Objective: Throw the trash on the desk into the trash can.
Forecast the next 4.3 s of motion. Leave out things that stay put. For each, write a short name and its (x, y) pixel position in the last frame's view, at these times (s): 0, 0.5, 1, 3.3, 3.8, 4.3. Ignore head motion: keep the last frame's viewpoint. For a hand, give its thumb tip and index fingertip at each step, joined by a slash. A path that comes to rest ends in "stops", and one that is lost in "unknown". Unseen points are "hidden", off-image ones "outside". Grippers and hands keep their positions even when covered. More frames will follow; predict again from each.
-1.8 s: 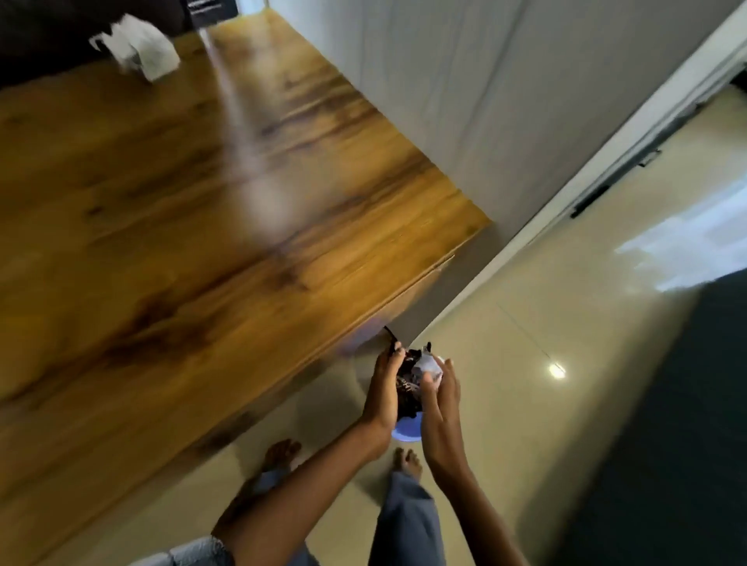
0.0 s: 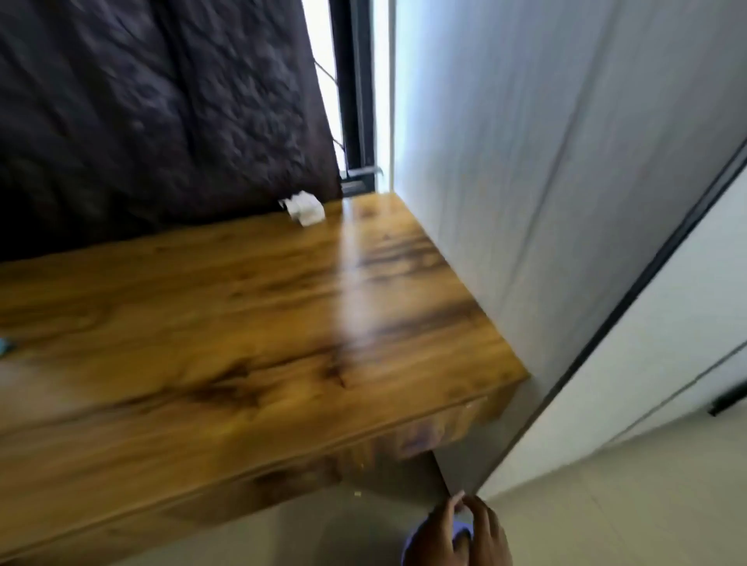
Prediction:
large crumpled white paper: (303, 208) (303, 208) (303, 208) outside outside outside
crumpled teal paper scrap: (4, 347) (4, 347) (4, 347) hidden hidden outside

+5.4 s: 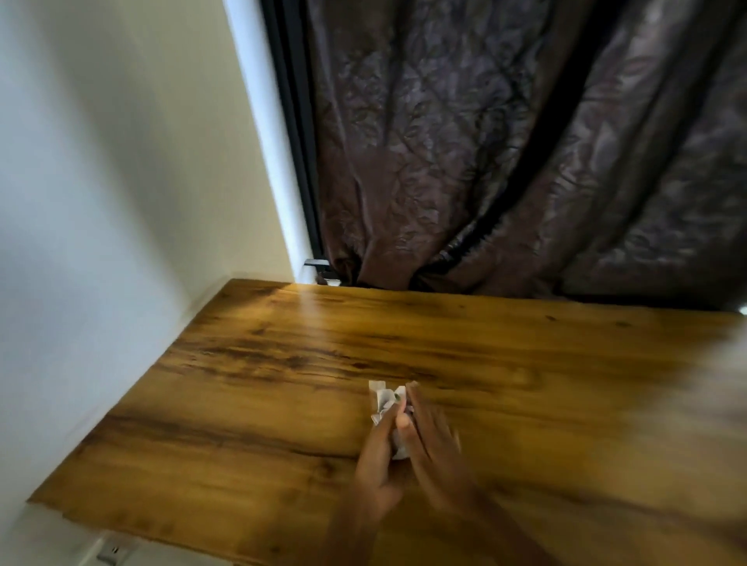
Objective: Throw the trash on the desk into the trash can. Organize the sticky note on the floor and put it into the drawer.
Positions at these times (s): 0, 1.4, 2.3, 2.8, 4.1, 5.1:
large crumpled white paper: (390, 408) outside outside outside outside hidden
left hand: (405, 401)/(426, 400) outside outside outside outside outside
right hand: (403, 413)/(404, 378) outside outside outside outside outside

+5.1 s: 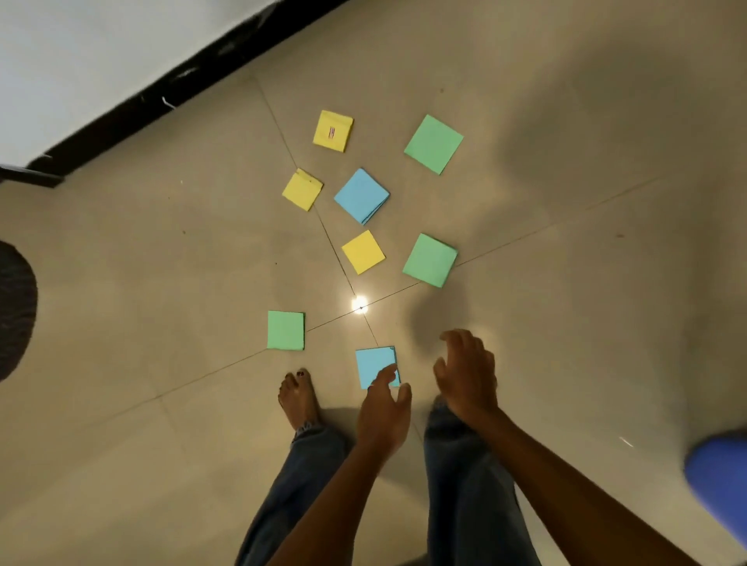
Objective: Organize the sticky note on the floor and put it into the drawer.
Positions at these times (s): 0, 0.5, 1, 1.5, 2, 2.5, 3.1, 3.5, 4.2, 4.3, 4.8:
green sticky note pad: (430, 259) (430, 259) (414, 277) (354, 291) (327, 307) (314, 307) (284, 304) (279, 303) (259, 309) (244, 316) (225, 325)
blue sticky note pad: (376, 366) (376, 366) (376, 366) (376, 366) (376, 366) (376, 366) (376, 366) (366, 376) (270, 329) (260, 330) (243, 335)
plain yellow sticky note pad: (363, 251) (363, 251) (363, 251) (363, 251) (362, 251) (335, 279) (293, 321) (289, 321) (247, 334) (236, 340) (221, 351)
left hand: (405, 382)/(391, 363) (391, 342)/(386, 325) (381, 323)/(377, 307) (350, 288)/(350, 284) (320, 303)/(321, 300) (305, 302)/(307, 301) (283, 316)/(281, 317) (279, 319)/(277, 317) (259, 330)/(260, 325) (249, 334)/(247, 332) (236, 341)/(230, 342)
right hand: (441, 354)/(443, 335) (435, 272)/(448, 254) (425, 273)/(436, 262) (361, 282)/(366, 285) (361, 260)/(378, 233) (334, 276)/(343, 274) (347, 346)/(347, 327) (370, 372)/(361, 350) (267, 314)/(271, 304) (281, 311)/(286, 299) (297, 332)/(298, 329)

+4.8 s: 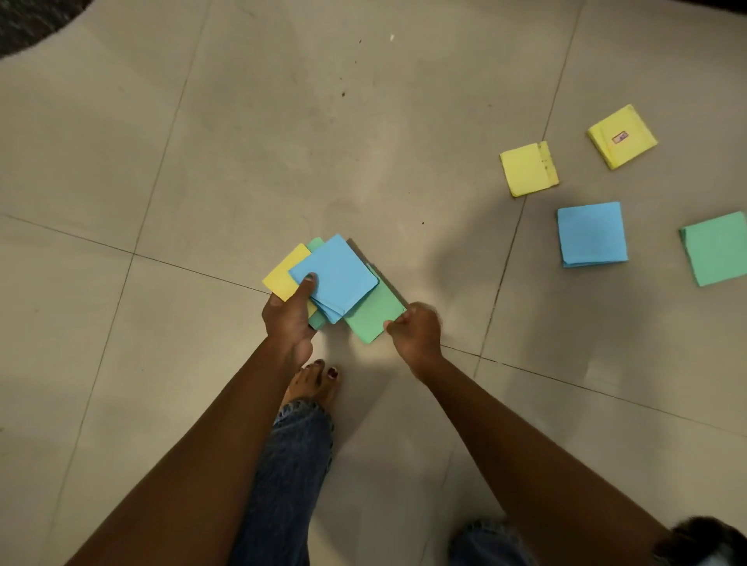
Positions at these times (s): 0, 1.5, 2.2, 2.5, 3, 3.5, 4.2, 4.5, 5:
green sticky note pad: (376, 310) (631, 177) (603, 193) (564, 179) (526, 189) (518, 197) hidden hidden hidden
green sticky note pad: (715, 247) (715, 247) (684, 263) (674, 163) (598, 149) (562, 157) (487, 195) (489, 198) (527, 185)
blue sticky note pad: (335, 278) (638, 209) (612, 218) (589, 205) (555, 212) (567, 204) (512, 224) (516, 227) (552, 215)
plain yellow sticky note pad: (286, 273) (684, 89) (606, 142) (565, 135) (519, 150) (495, 162) (461, 178) (463, 180) (506, 158)
yellow sticky note pad with red label: (622, 137) (622, 137) (622, 137) (622, 137) (636, 115) hidden hidden hidden hidden
yellow sticky note pad with worn edge: (530, 169) (530, 169) (530, 169) (530, 169) (530, 169) (530, 169) (521, 168) (543, 179) (612, 226)
left hand: (315, 278)/(307, 272) (681, 138)/(637, 152) (632, 166)/(605, 167) (595, 155)/(570, 160) (549, 165)/(529, 174) (525, 137)/(542, 147) (492, 191)/(475, 190) (497, 193)/(475, 193) (534, 180)/(512, 180)
right hand: (385, 323)/(394, 323) outside (696, 255)/(722, 244) (697, 154)/(710, 147) (608, 151)/(649, 124) (577, 149)/(571, 135) (533, 172)/(520, 139) (539, 178)/(541, 172) (580, 244)/(625, 226)

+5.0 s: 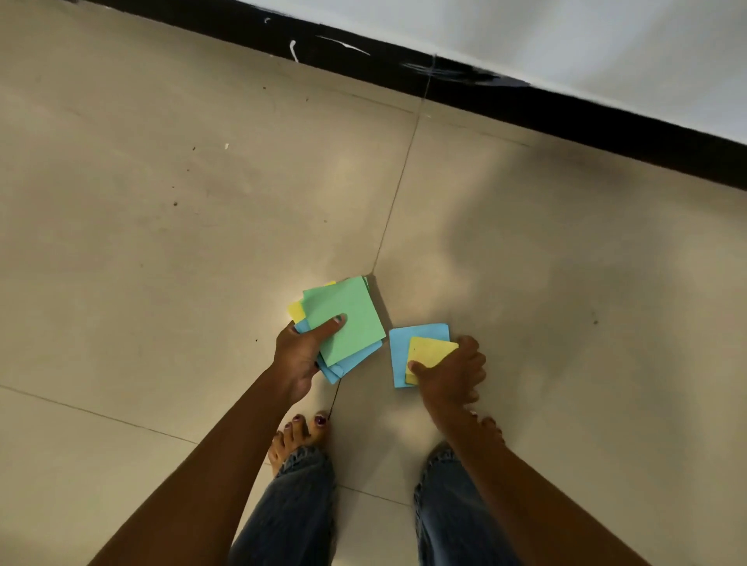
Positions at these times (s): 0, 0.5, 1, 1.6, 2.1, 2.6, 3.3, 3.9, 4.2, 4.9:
green sticky note pad: (343, 319) (351, 376) hidden hidden hidden hidden hidden hidden hidden hidden
blue sticky note pad: (348, 365) (391, 520) hidden hidden hidden hidden hidden hidden hidden hidden
blue sticky note pad: (417, 347) (442, 370) hidden hidden hidden hidden hidden hidden hidden hidden
plain yellow sticky note pad: (296, 310) (291, 383) hidden hidden hidden hidden hidden hidden hidden hidden
yellow sticky note pad with worn edge: (430, 357) (491, 416) hidden hidden hidden hidden hidden hidden hidden hidden
left hand: (342, 320)/(333, 309) (352, 378)/(344, 366) unknown
right hand: (409, 366)/(456, 346) (451, 398)/(475, 393) unknown

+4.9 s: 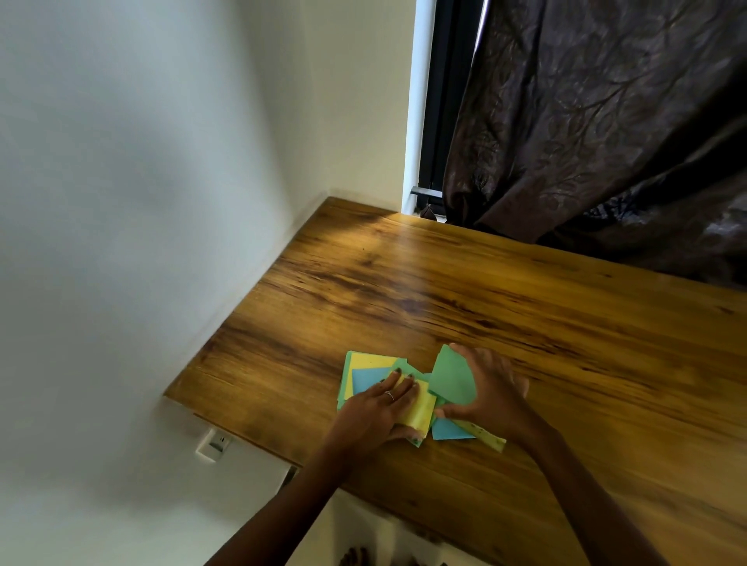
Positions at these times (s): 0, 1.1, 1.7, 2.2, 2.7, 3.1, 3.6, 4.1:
green sticky note pad: (406, 370) (406, 370) (399, 394) (392, 415) (364, 400) (353, 407) (370, 411) hidden
green sticky note pad: (453, 376) (410, 377) (397, 388) (382, 377) (349, 369) (337, 376) (349, 382) (320, 370)
blue sticky note pad: (451, 431) (451, 431) (451, 431) (451, 431) (451, 431) (451, 431) (467, 394) (359, 385)
yellow sticky note pad with red label: (417, 406) (330, 319) (340, 340) stops
yellow sticky note pad with worn edge: (486, 436) (486, 436) (486, 436) (486, 436) (489, 430) (562, 406) stops
left hand: (420, 430)/(417, 398) (320, 322)/(320, 304) (363, 373)/(362, 360) (364, 367)/(371, 360) (331, 365)/(335, 358) (319, 372)/(323, 366) (328, 372)/(333, 367) (336, 368)/(356, 368)
right hand: (432, 407)/(453, 338) (390, 407)/(411, 334) (392, 423)/(406, 342) (422, 414)/(438, 330) (468, 424)/(475, 389) (494, 386)/(500, 351) (465, 376)/(473, 370) (379, 369)/(379, 343)

